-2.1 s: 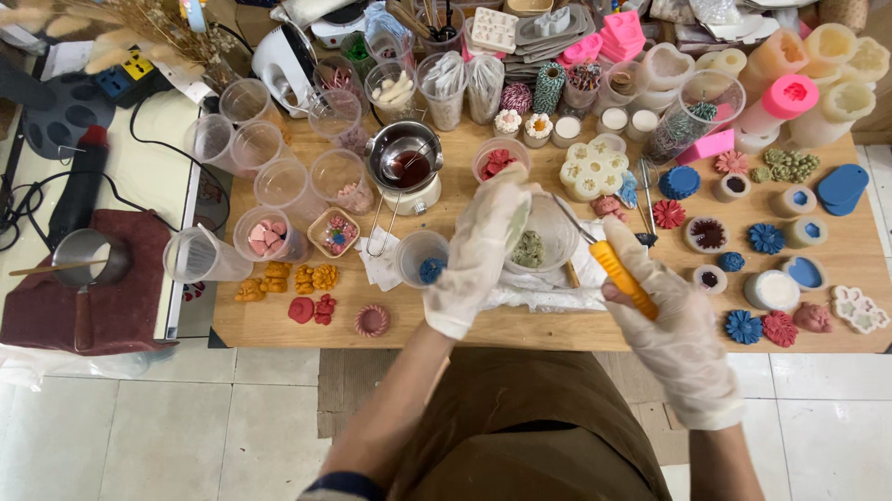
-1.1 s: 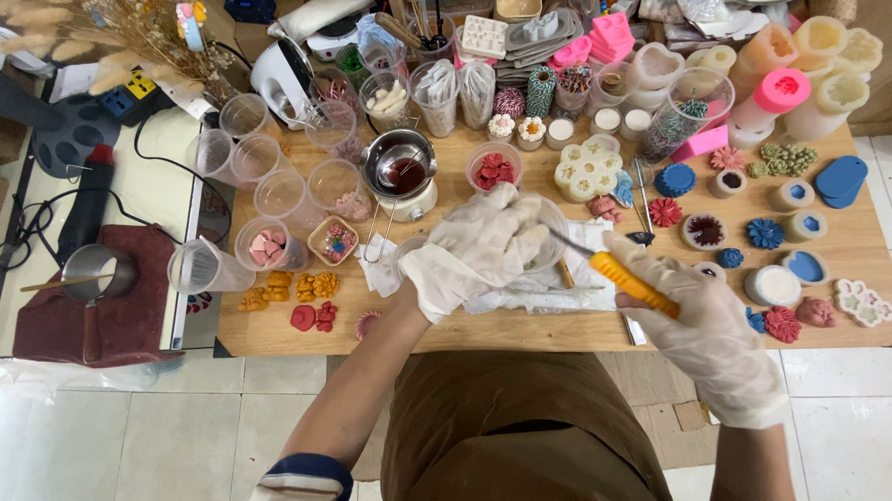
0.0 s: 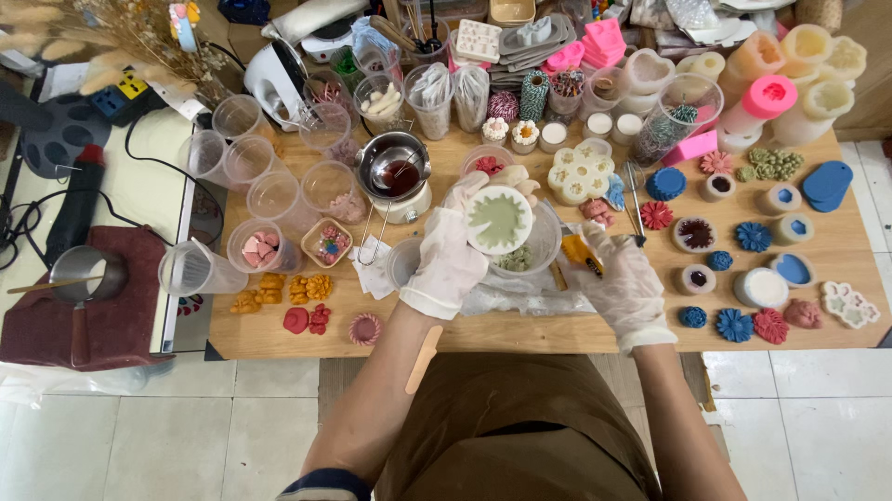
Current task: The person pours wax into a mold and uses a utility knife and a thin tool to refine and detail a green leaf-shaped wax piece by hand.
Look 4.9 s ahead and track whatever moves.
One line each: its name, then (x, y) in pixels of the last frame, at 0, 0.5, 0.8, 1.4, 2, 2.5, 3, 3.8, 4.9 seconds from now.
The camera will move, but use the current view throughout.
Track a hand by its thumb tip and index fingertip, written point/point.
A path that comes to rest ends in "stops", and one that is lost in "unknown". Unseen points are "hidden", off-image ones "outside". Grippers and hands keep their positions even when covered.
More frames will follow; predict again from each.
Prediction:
yellow utility knife: (580, 252) (569, 264) (558, 277) stops
round white silicone flower mold: (499, 220) (532, 230) (550, 225) (545, 223) (548, 221) (550, 220) (554, 222) (538, 218) (543, 223)
green wax flower piece: (498, 220) (530, 238) (550, 236) (542, 234) (545, 232) (547, 231) (551, 231) (534, 220) (539, 226)
left hand: (491, 224)/(494, 181) (504, 219)/(508, 181) (530, 231)/(538, 202) (519, 234)/(515, 208) (523, 234)/(516, 219) (524, 232)/(520, 210) (523, 234)/(519, 223) (522, 199)/(530, 210) (513, 207)/(520, 191)
right hand: (573, 266)/(589, 219) (544, 252)/(552, 207) (563, 246)/(572, 207) (556, 238)/(563, 207) (557, 236)/(570, 211) (561, 237)/(567, 209) (564, 232)/(572, 206) (548, 218)/(544, 195) (546, 230)/(535, 165)

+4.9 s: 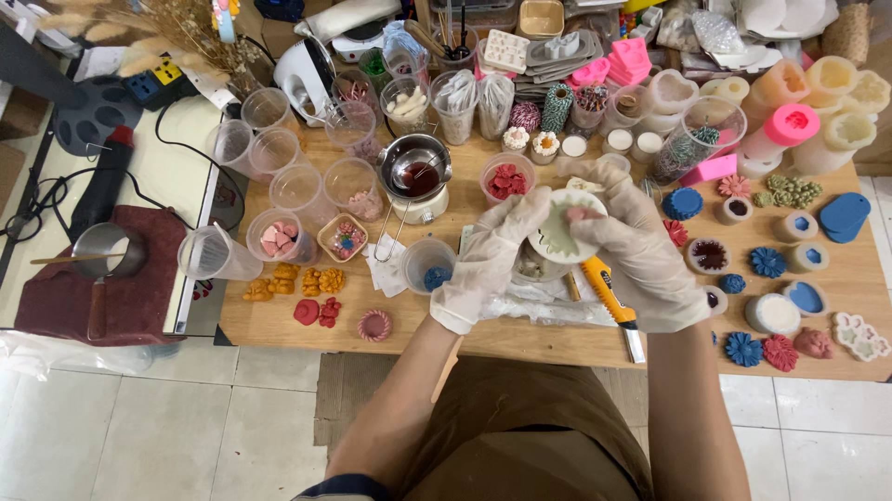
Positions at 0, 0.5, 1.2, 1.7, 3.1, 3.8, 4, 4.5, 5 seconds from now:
round white silicone flower mold: (567, 225) (567, 237) (563, 222) (568, 244) (555, 225) (570, 235) (572, 243) (570, 254) (564, 219)
green wax flower piece: (563, 228) (563, 239) (561, 217) (564, 238) (558, 219) (567, 235) (567, 243) (567, 254) (566, 213)
left hand: (537, 208)/(544, 194) (534, 205)/(550, 207) (532, 188)/(547, 192) (545, 204)/(562, 202) (521, 199)/(539, 200) (533, 208)/(546, 211) (541, 216)/(552, 213) (538, 241)/(552, 237) (534, 198)/(547, 203)
right hand: (572, 231)/(564, 167) (574, 233)/(559, 199) (557, 229)/(558, 181) (565, 258)/(547, 166) (546, 231)/(545, 179) (561, 249)/(553, 166) (561, 254)/(550, 167) (576, 262)/(550, 172) (561, 234)/(548, 208)

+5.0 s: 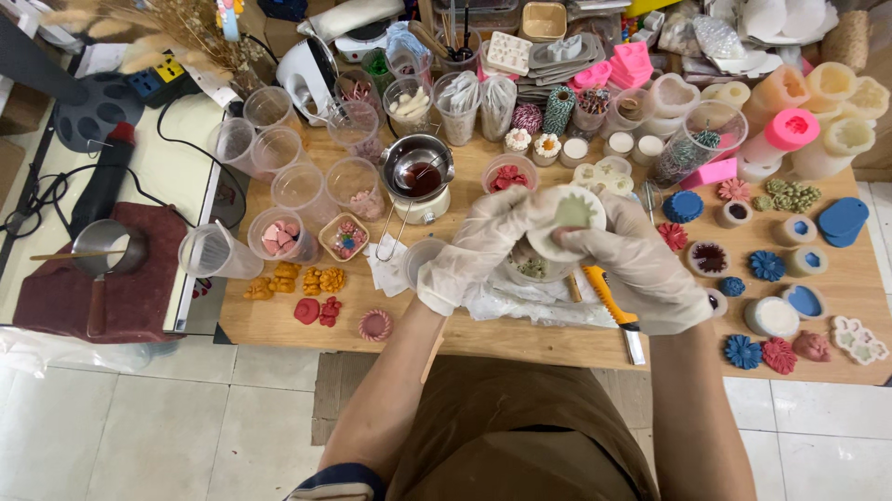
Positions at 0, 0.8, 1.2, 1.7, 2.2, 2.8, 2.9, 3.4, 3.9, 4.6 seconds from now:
round white silicone flower mold: (566, 223) (563, 242) (562, 238) (555, 221) (544, 232) (540, 236) (540, 236) (532, 247) (540, 229) (547, 238)
green wax flower piece: (569, 217) (561, 240) (562, 237) (555, 221) (542, 232) (538, 236) (539, 236) (531, 247) (532, 235) hidden
left hand: (537, 201)/(548, 206) (527, 210)/(546, 205) (520, 212)/(540, 205) (512, 202)/(531, 206) (503, 202)/(523, 200) (497, 203)/(518, 199) (497, 204)/(516, 200) (495, 207)/(522, 206) (491, 193)/(513, 183) (500, 199)/(537, 196)
right hand: (564, 238)/(551, 211) (585, 247)/(557, 230) (600, 231)/(591, 227) (573, 245)/(556, 225) (584, 240)/(574, 237) (579, 251)/(573, 243) (578, 251)/(570, 242) (565, 269)/(540, 240) (566, 243)/(559, 233) (521, 279)/(547, 168)

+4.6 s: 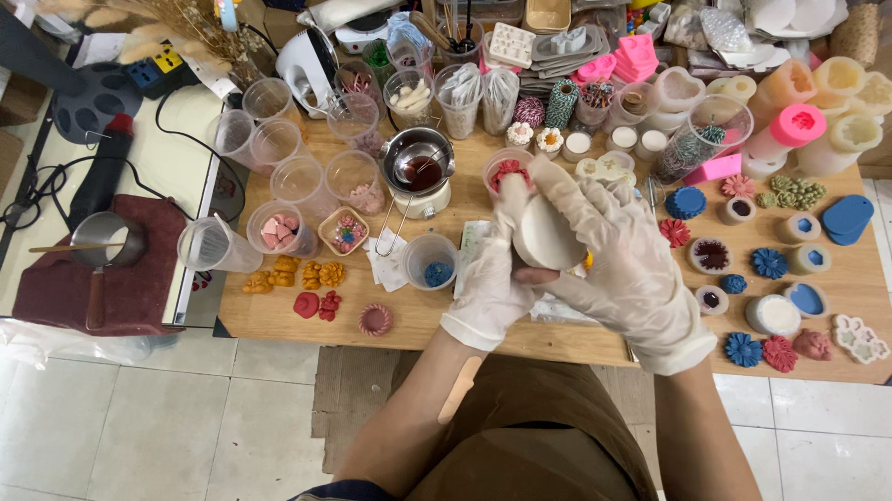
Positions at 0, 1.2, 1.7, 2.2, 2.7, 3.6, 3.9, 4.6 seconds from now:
yellow utility knife: (590, 260) (590, 260) (590, 260) (590, 260) (593, 263) (597, 268) (653, 255) (594, 277)
round white silicone flower mold: (549, 234) (698, 210) (666, 281) (648, 292) (672, 279) stops
green wax flower piece: hidden (497, 231) (430, 239) (441, 240) (440, 256) (460, 233) (502, 220) (526, 234)
left hand: (502, 194)/(539, 191) (464, 185)/(525, 177) (399, 205)/(437, 194) (408, 210)/(453, 188) (401, 229)/(435, 228) (426, 222)/(452, 172) (470, 208)/(494, 164) (493, 210)/(535, 197)
right hand: (522, 275)/(550, 162) (709, 215)/(740, 178) (656, 285)/(676, 268) (645, 289)/(659, 265) (510, 283)/(537, 168) (593, 308)/(607, 255) (631, 280)/(654, 239) (580, 304)/(590, 243)

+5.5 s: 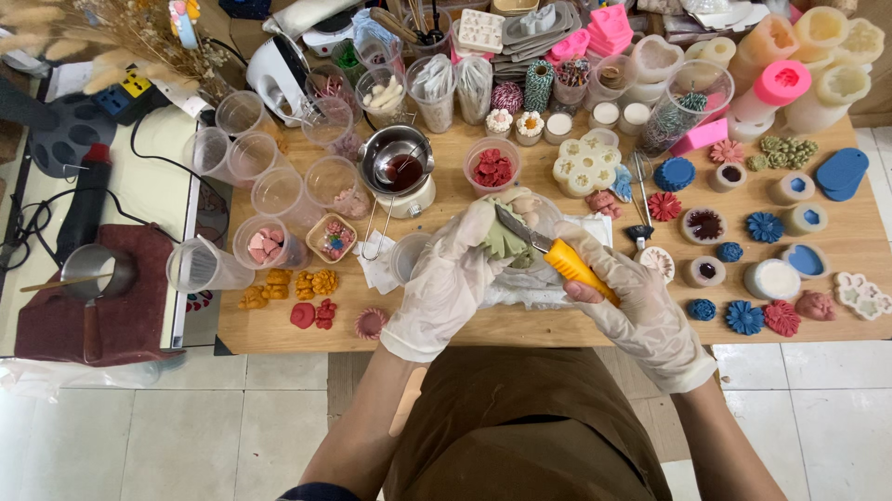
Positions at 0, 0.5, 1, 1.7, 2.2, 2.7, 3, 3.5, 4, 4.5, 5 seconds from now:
yellow utility knife: (574, 267) (574, 264) (576, 263) (593, 267) (575, 273) (578, 271) (582, 274) (581, 275) (580, 271) (581, 270) (596, 274)
left hand: (475, 214)/(512, 197) (467, 217)/(497, 205) (465, 220)/(499, 205) (474, 208)/(500, 194) (482, 214)/(512, 185) (485, 218)/(520, 193) (487, 217)/(526, 200) (485, 219)/(528, 207) (485, 220)/(518, 203) (481, 218)/(511, 203) (461, 202)/(495, 200)
right hand: (567, 289)/(569, 234) (567, 286)/(571, 232) (570, 285)/(574, 231) (603, 274)/(587, 288) (560, 292)/(570, 245) (568, 292)/(576, 241) (571, 297)/(579, 242) (570, 298)/(577, 244) (568, 294)/(573, 243) (568, 291)/(576, 244) (600, 282)/(587, 286)

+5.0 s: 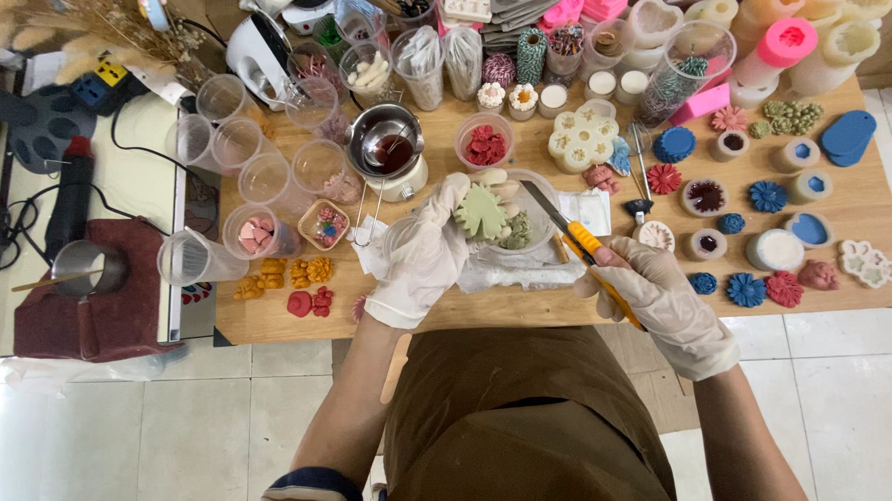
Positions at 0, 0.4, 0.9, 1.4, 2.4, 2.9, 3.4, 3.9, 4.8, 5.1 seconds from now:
yellow utility knife: (592, 250) (602, 256) (608, 245) (558, 266) (559, 262) (559, 261) (562, 259) (576, 254) (563, 272) (562, 270)
left hand: (450, 182)/(486, 178) (439, 182)/(476, 178) (442, 184)/(473, 175) (457, 184)/(484, 153) (464, 186)/(502, 166) (472, 186)/(506, 171) (471, 188)/(505, 172) (464, 184)/(495, 162) (463, 181)/(500, 156) (464, 183)/(502, 155)
right hand: (597, 259)/(584, 263) (610, 286)/(591, 252) (610, 265)/(609, 253) (555, 299)/(555, 227) (558, 294)/(559, 225) (557, 291)/(559, 226) (559, 287)/(561, 224) (577, 287)/(576, 225) (558, 296)/(565, 234) (559, 294)/(564, 233)

